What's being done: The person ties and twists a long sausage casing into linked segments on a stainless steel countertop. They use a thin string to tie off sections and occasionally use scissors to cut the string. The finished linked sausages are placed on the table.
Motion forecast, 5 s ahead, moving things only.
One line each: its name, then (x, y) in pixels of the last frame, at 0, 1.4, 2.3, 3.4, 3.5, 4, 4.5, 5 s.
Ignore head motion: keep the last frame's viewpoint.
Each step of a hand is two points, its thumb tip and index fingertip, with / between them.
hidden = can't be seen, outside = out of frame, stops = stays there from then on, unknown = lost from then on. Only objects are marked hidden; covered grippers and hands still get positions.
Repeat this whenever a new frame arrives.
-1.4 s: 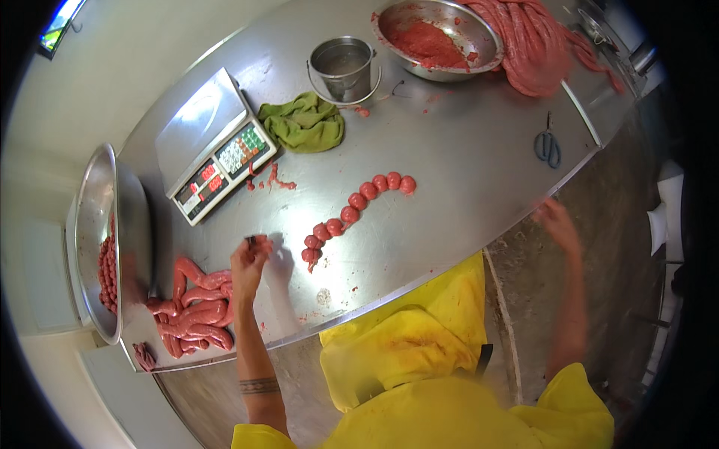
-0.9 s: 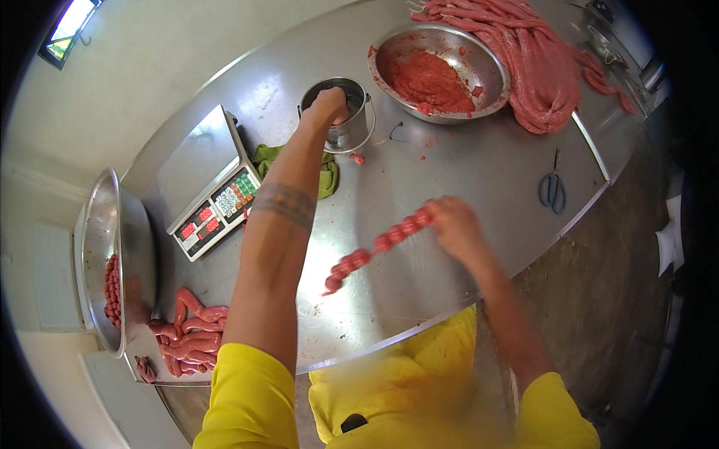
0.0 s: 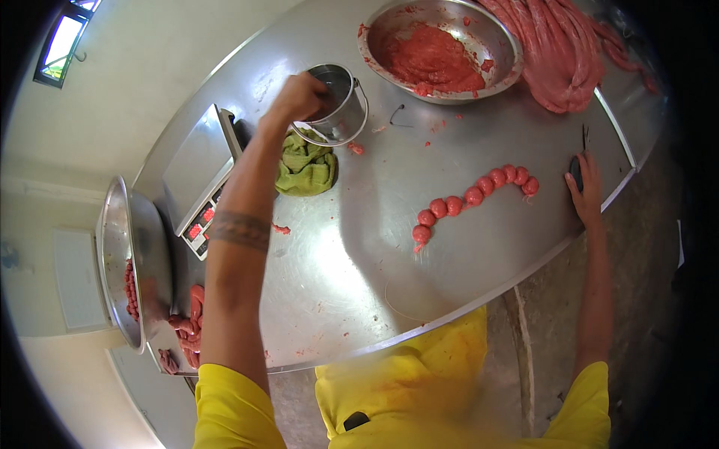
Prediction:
long untied sausage: (191, 329) (191, 329) (217, 330) (220, 351) (224, 342) (187, 350) (227, 282) (250, 323)
green cloth: (304, 166) (313, 183) (284, 138) stops
left hand: (311, 100)/(323, 92) (339, 189)/(311, 172) (204, 325)/(192, 315) (196, 318)/(188, 301) (204, 327)/(195, 312) (177, 354)/(166, 349) (265, 278)/(244, 256) (255, 334)/(246, 323)
right hand: (568, 174)/(580, 152) (577, 178)/(585, 160) (514, 176)/(511, 146) (321, 242)/(321, 243) (336, 231)/(336, 233) (343, 173)/(344, 169) (406, 205)/(411, 172) (381, 212)/(364, 196)

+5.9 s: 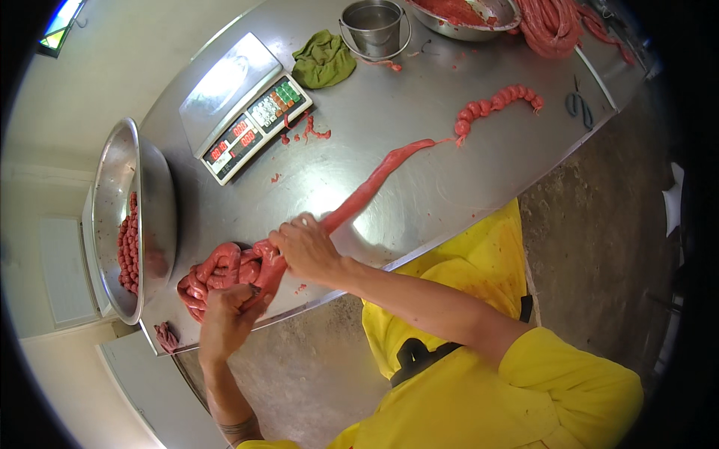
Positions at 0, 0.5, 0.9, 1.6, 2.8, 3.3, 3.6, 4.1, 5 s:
long untied sausage: (273, 265) (269, 269) (270, 260) (280, 253) (269, 176) (268, 173) (254, 185) (247, 197) (261, 176)
left hand: (266, 297)/(245, 308) (223, 314)/(217, 320) (200, 315)/(198, 325) (195, 310)/(190, 323) (368, 146)/(365, 131) (341, 178)/(337, 181) (365, 182)/(380, 182) (381, 190)/(395, 192) (328, 167)/(332, 150)
right hand: (283, 263)/(282, 255) (297, 249)/(303, 246) (304, 229)/(307, 220) (333, 205)/(343, 206) (397, 188)/(397, 187) (394, 192)/(393, 192) (388, 218)/(387, 217) (346, 188)/(350, 163) outside

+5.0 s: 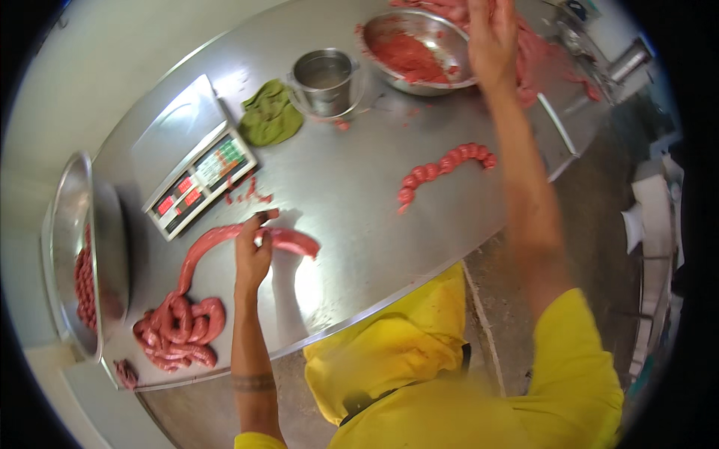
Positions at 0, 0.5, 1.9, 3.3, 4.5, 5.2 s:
chain of tied sausage links: (446, 164) (446, 164) (446, 164) (446, 164) (382, 214) (385, 214)
long untied sausage: (204, 241) (195, 246) (212, 244) (222, 235) (217, 239) (202, 249)
thin white string: hidden hidden hidden (349, 263) (357, 224) (322, 232)
left hand: (269, 234)/(273, 216) (318, 259)/(299, 224) (319, 252)/(323, 224) (307, 245)/(309, 252) (321, 231)/(326, 232) (327, 241)/(329, 236)
right hand: (456, 15)/(453, 8) (268, 137)/(272, 117) (329, 245)/(334, 249) (373, 280)/(362, 273) (395, 229)/(399, 211) (330, 233)/(339, 231)

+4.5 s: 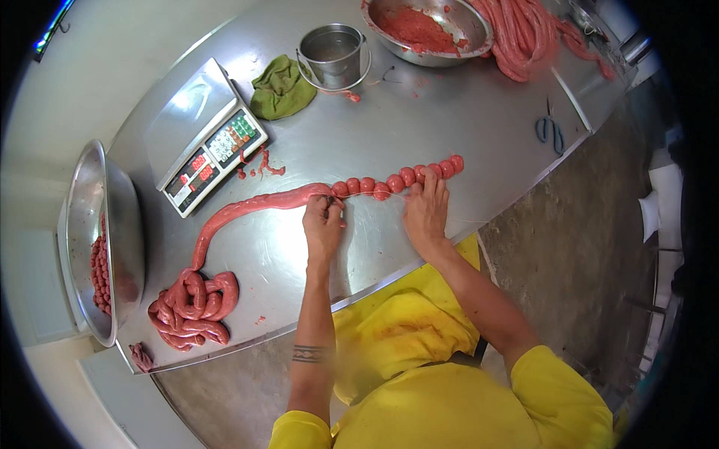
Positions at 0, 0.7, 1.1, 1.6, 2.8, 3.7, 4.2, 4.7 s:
chain of tied sausage links: (395, 183) (399, 181) (401, 183) (397, 185) (382, 192) (385, 197) (382, 196) (378, 211)
long untied sausage: (229, 211) (218, 220) (218, 219) (225, 214) (218, 220) stops
thin white string: (371, 194) (336, 203) (338, 199) (341, 222) (388, 219) (329, 244) (337, 230) (376, 229)
left hand: (334, 202)/(339, 203) (341, 212)/(342, 208) (338, 210)/(346, 209) (331, 209)/(344, 214) (323, 237)/(332, 241) (335, 240)/(332, 246) (319, 240)/(326, 244) (317, 248)/(318, 253)
right hand: (409, 199)/(413, 181) (344, 204)/(353, 202) (336, 193)/(341, 195) (342, 226)/(339, 220) (459, 195)/(475, 162) (338, 245)/(354, 240) (364, 232)/(368, 234) (433, 214)/(433, 215)

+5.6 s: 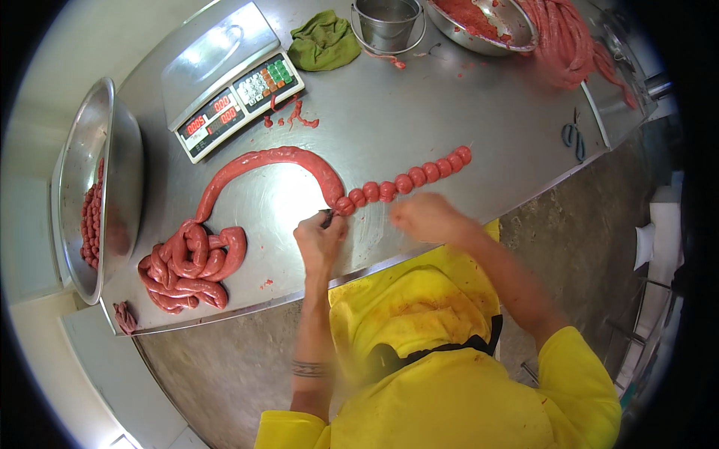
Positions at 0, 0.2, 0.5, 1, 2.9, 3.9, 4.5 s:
chain of tied sausage links: (403, 183) (403, 184) (396, 188) (395, 187) (398, 202) (412, 207) (397, 219)
thin white string: (371, 210) (377, 213) (377, 199) (342, 224) (378, 209) (341, 221) (368, 215)
left hand: (338, 219)/(337, 217) (327, 213)/(336, 219) (328, 216)/(331, 223) (314, 223)/(306, 210) (315, 223)/(325, 227) (333, 227)/(332, 236) (331, 224)/(326, 229)
right hand: (403, 215)/(402, 218) (418, 200)/(419, 204) (413, 192)/(413, 196) (357, 241)/(357, 224) (419, 208)/(419, 207) (350, 218)/(359, 216) (409, 215)/(403, 213)

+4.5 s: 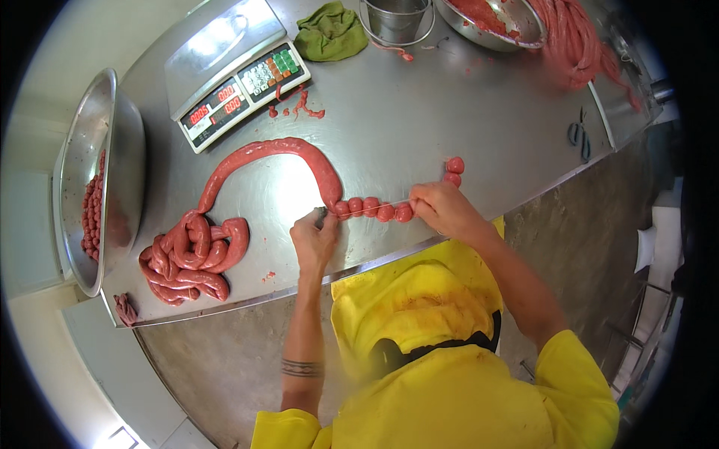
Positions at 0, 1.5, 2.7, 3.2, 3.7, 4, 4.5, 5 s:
chain of tied sausage links: (402, 212) (462, 109) (458, 117) stops
long untied sausage: (234, 162) (306, 193) (206, 252) stops
thin white string: (373, 208) (450, 186) (502, 171) (527, 301) (484, 244) (519, 195) (489, 170) (485, 225)
left hand: (335, 217)/(330, 221) (310, 215)/(285, 200) (397, 133)/(409, 126) (391, 128)/(402, 122) (377, 126)/(380, 121) (383, 138)/(398, 119) (389, 137)/(397, 123) (373, 127)/(377, 124)
right hand: (415, 209)/(409, 207) (524, 104)/(536, 89) (607, 218)/(611, 212) (564, 327)/(559, 326) (583, 321)/(579, 322) (604, 252)/(607, 243) (517, 146)/(525, 122) (578, 321)/(574, 317)

